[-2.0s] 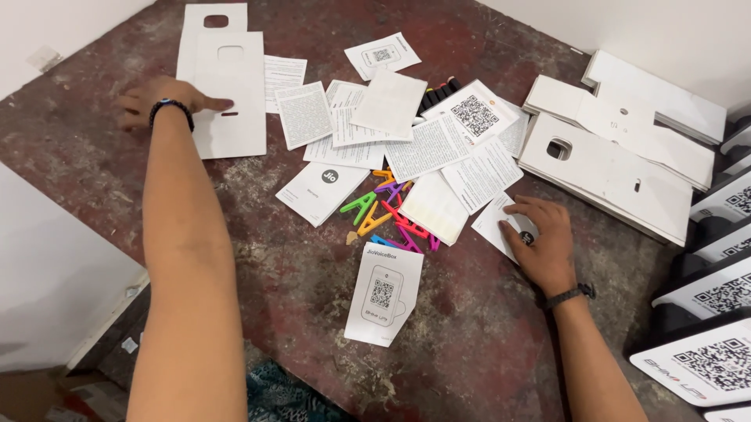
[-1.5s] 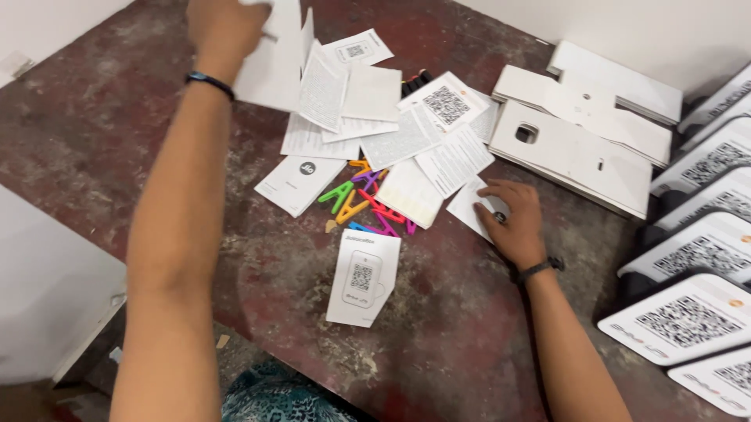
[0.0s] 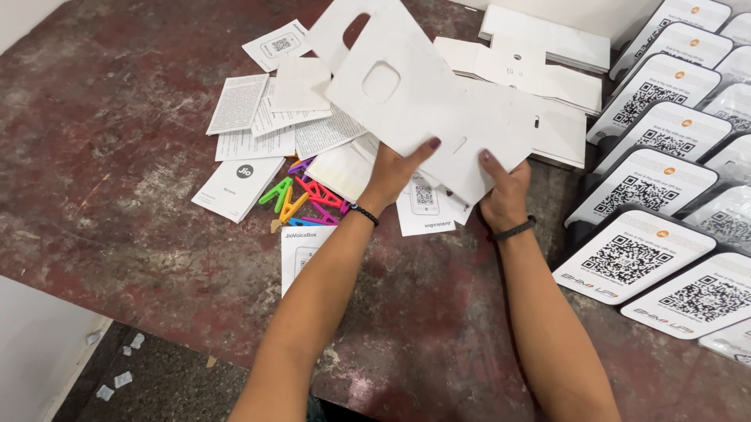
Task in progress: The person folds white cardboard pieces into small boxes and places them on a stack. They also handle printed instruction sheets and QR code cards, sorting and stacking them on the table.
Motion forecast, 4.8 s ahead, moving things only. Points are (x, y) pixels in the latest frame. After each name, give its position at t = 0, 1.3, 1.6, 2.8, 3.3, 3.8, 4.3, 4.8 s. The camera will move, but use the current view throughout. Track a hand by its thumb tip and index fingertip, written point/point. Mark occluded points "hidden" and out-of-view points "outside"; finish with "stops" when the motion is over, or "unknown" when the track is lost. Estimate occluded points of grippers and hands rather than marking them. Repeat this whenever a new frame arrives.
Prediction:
white cardboard pieces with cutouts: (417, 100) (435, 113) (443, 101) (518, 120) (511, 120) (507, 116) stops
left hand: (436, 142)/(431, 127) (374, 114)/(379, 104) (384, 116)/(391, 114) (440, 148)/(428, 114) (443, 149)/(429, 114) (440, 150)/(428, 116) (439, 147)/(428, 118) (443, 151)/(432, 123)
right hand: (486, 153)/(490, 140) (489, 154)/(535, 129) (508, 144)/(524, 133) (568, 153)/(559, 151) (549, 154)/(570, 161) (505, 153)/(511, 152) (492, 162)/(497, 152) (487, 162)/(494, 148)

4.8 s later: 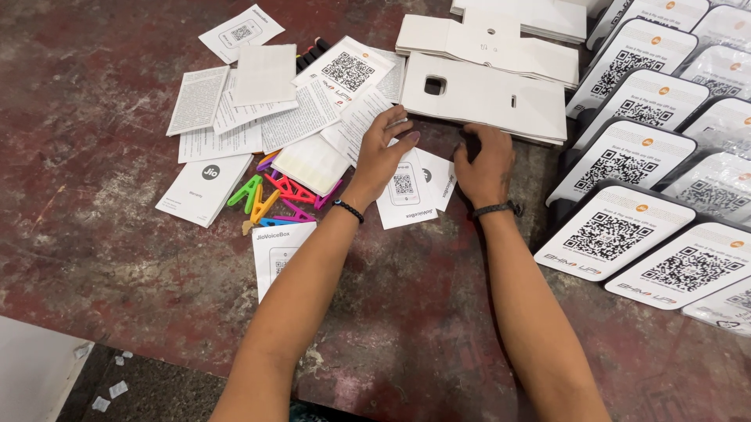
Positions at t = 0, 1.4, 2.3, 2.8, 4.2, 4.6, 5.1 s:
yellowish-white card stack: (311, 163) (291, 159) (208, 59) (261, 176) (246, 159) (270, 151) (296, 143)
QR code card stack: (347, 71) (347, 71) (245, 68) (217, 33) stops
Jio logo booklet: (435, 178) (412, 170) (351, 177) (348, 176) (343, 174) (348, 179) (348, 179)
JioVoiceBox booklet: (405, 189) (388, 194) (240, 88) hidden hidden hidden hidden
instruction sheet with paragraphs: (356, 122) (365, 117) (317, 132) (289, 141) (292, 124) (313, 163) (212, 89)
dense text instruction sheet: (299, 117) (299, 117) (243, 94) (214, 83) (198, 86) stops
left hand: (416, 137)/(403, 109) (379, 157)/(372, 122) (203, 42)/(205, 28) (254, 108)/(193, 72) (306, 162)/(303, 159) (314, 176)/(279, 131) (245, 118)/(242, 103)
right hand: (462, 146)/(468, 131) (389, 165)/(398, 138) (342, 163)/(336, 146) (347, 159)/(343, 143) (361, 149)/(363, 135) (352, 153)/(357, 134) (357, 156)/(359, 132)

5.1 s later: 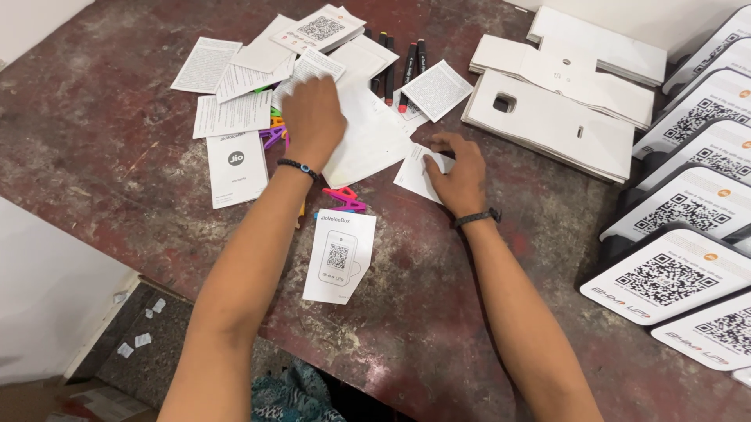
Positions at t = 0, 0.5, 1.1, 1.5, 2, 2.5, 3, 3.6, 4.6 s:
yellowish-white card stack: (370, 141) (370, 141) (369, 156) (422, 123) (469, 135) (506, 149) (522, 194) (563, 197) (564, 210)
blank white card: (265, 46) (265, 46) (265, 46) (265, 46) (265, 46) (265, 46) (265, 46) (265, 46) (254, 24)
instruction sheet with paragraphs: (307, 80) (305, 111) stops
left hand: (330, 110)/(329, 96) (374, 174)/(343, 135) (366, 162)/(340, 135) (414, 124)/(391, 121) (409, 133)/(405, 134) (455, 186)/(461, 151) (479, 232)/(500, 211) (470, 230)/(489, 210) (297, 64)/(284, 32)
right hand: (429, 160)/(436, 138) (413, 168)/(422, 144) (416, 166)/(421, 149) (440, 146)/(441, 133) (485, 138)/(496, 120) (535, 170)/(558, 136) (500, 237)/(513, 199) (521, 225)/(544, 201) (342, 67)/(318, 29)

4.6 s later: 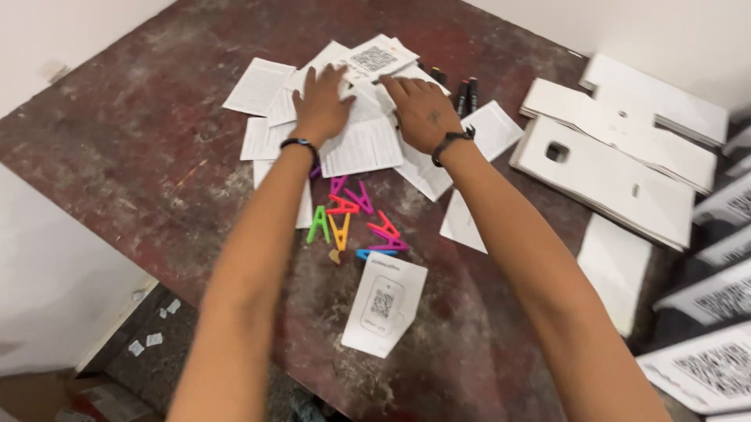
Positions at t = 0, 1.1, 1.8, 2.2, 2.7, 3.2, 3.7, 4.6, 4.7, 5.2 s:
QR code card stack: (373, 59) (465, 78) (500, 201) (499, 202) (536, 207) (486, 194) (517, 220) (591, 208) (615, 213) (639, 260)
blank white card: (319, 64) hidden (343, 134) (402, 115) (503, 197) (543, 203) (583, 193) (543, 210) (562, 213) (616, 257)
JioVoiceBox booklet: hidden (354, 97) (430, 213) stops
left hand: (354, 103)/(345, 72) (343, 54)/(340, 60) (420, 146)/(430, 116) (376, 110)/(375, 107) (481, 194)/(481, 186) (502, 211)/(481, 170) (511, 217)/(518, 207) (517, 218)/(511, 201) (535, 227)/(525, 193) (595, 278)/(585, 230)
right hand: (400, 111)/(382, 75) (512, 88)/(512, 78) (549, 213)/(579, 198) (549, 215)/(578, 199) (536, 215)/(571, 192) (569, 212)/(571, 203) (571, 222)/(600, 195) (556, 227)/(598, 198) (577, 237)/(635, 210) (585, 301)/(623, 267)

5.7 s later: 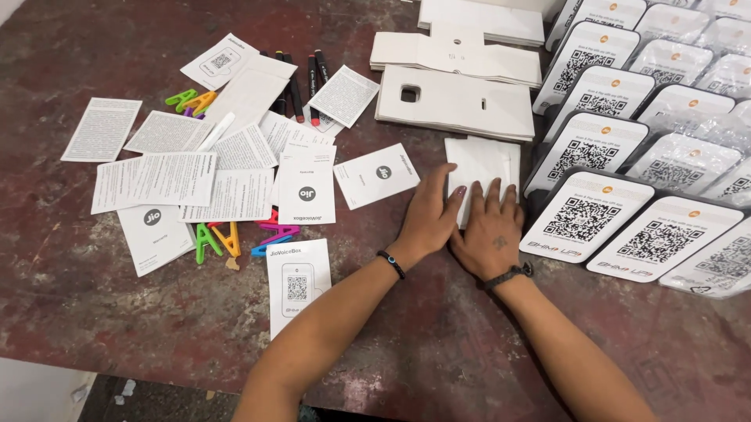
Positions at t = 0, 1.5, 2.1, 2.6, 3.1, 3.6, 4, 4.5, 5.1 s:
QR code card stack: (499, 164) (493, 165) (490, 164) (485, 186) stops
blank white card: (478, 168) (473, 165) (471, 164) (471, 186) stops
blank white card stack: (251, 90) (251, 90) (251, 90) (251, 90) (230, 99) (239, 99) (288, 126) (403, 131) (396, 174)
Jio logo booklet: (375, 176) (375, 176) (375, 176) (375, 176) (375, 176) (375, 176) (375, 176) (324, 152) (311, 151)
left hand: (461, 194)/(452, 167) (440, 192)/(446, 177) (440, 192)/(447, 182) (265, 152)/(256, 142) (264, 177)/(247, 153) (259, 173)/(251, 153) (289, 184)/(288, 166) (342, 182)/(334, 160) (382, 201)/(354, 152)
right hand: (451, 222)/(479, 181) (445, 225)/(464, 176) (441, 226)/(455, 186) (345, 217)/(340, 182) (247, 121)/(245, 106) (270, 93)/(275, 78) (325, 116)/(319, 111) (424, 146)/(417, 138) (417, 191)/(434, 156)

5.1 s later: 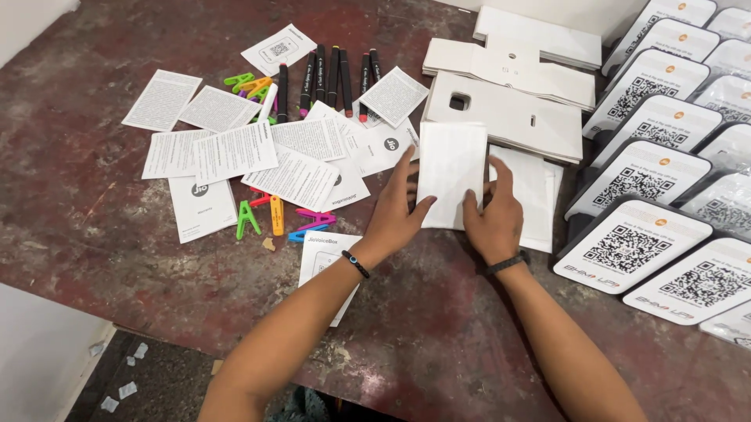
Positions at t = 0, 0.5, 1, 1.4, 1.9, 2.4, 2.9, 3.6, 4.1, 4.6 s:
folded fine-print leaflet: (393, 96) (393, 96) (393, 96) (393, 96) (393, 96) (393, 96) (384, 95) (367, 136) (377, 160) (367, 152)
left hand: (433, 200)/(411, 149) (434, 227)/(426, 177) (428, 224)/(422, 187) (424, 221)/(428, 180) (425, 215)/(434, 184) (422, 203)/(420, 183) (376, 177)/(363, 154) (369, 170)/(355, 141) (369, 167)/(358, 145) (412, 179)/(408, 166)
right hand: (469, 194)/(489, 161) (441, 215)/(454, 178) (439, 229)/(446, 184) (439, 229)/(442, 184) (443, 219)/(442, 182) (442, 205)/(440, 180) (367, 140)/(385, 94) (387, 173)/(387, 164) (411, 208)/(428, 164) (458, 179)/(458, 166)

